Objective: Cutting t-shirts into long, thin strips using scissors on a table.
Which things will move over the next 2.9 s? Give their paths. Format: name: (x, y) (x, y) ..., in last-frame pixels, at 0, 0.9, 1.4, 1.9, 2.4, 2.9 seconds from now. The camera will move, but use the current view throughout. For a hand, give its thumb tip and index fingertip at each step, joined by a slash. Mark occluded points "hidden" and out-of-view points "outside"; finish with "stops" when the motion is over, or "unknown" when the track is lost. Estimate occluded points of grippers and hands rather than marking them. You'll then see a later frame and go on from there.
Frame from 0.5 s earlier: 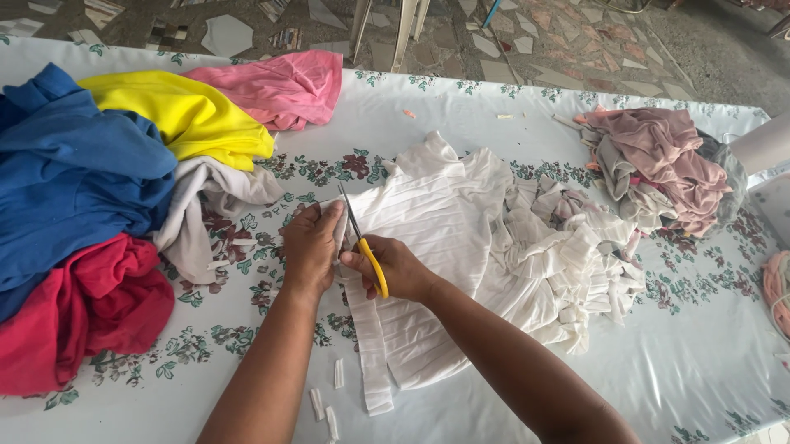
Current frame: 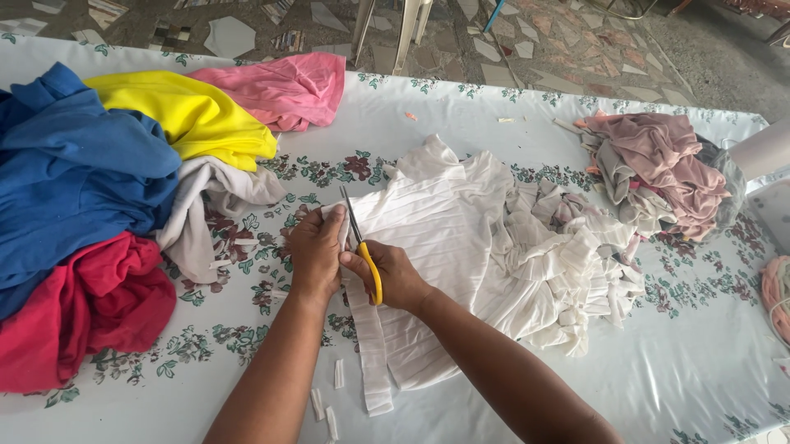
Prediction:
yellow-handled scissors: (362, 247) (393, 240) (385, 282) (398, 287) (413, 287) (417, 284)
long white fabric strip: (364, 323) (363, 328) (370, 350) (372, 348) (368, 341) (366, 341)
left hand: (339, 207)/(341, 216) (339, 245)/(353, 242) (347, 284)/(358, 262) (358, 306)/(344, 267) (370, 303)/(371, 293) (358, 298)/(363, 293)
right hand: (345, 253)/(356, 268) (359, 254)/(379, 234) (357, 296)/(377, 276) (369, 299)/(382, 281) (376, 301)/(386, 278) (381, 299)/(387, 277)

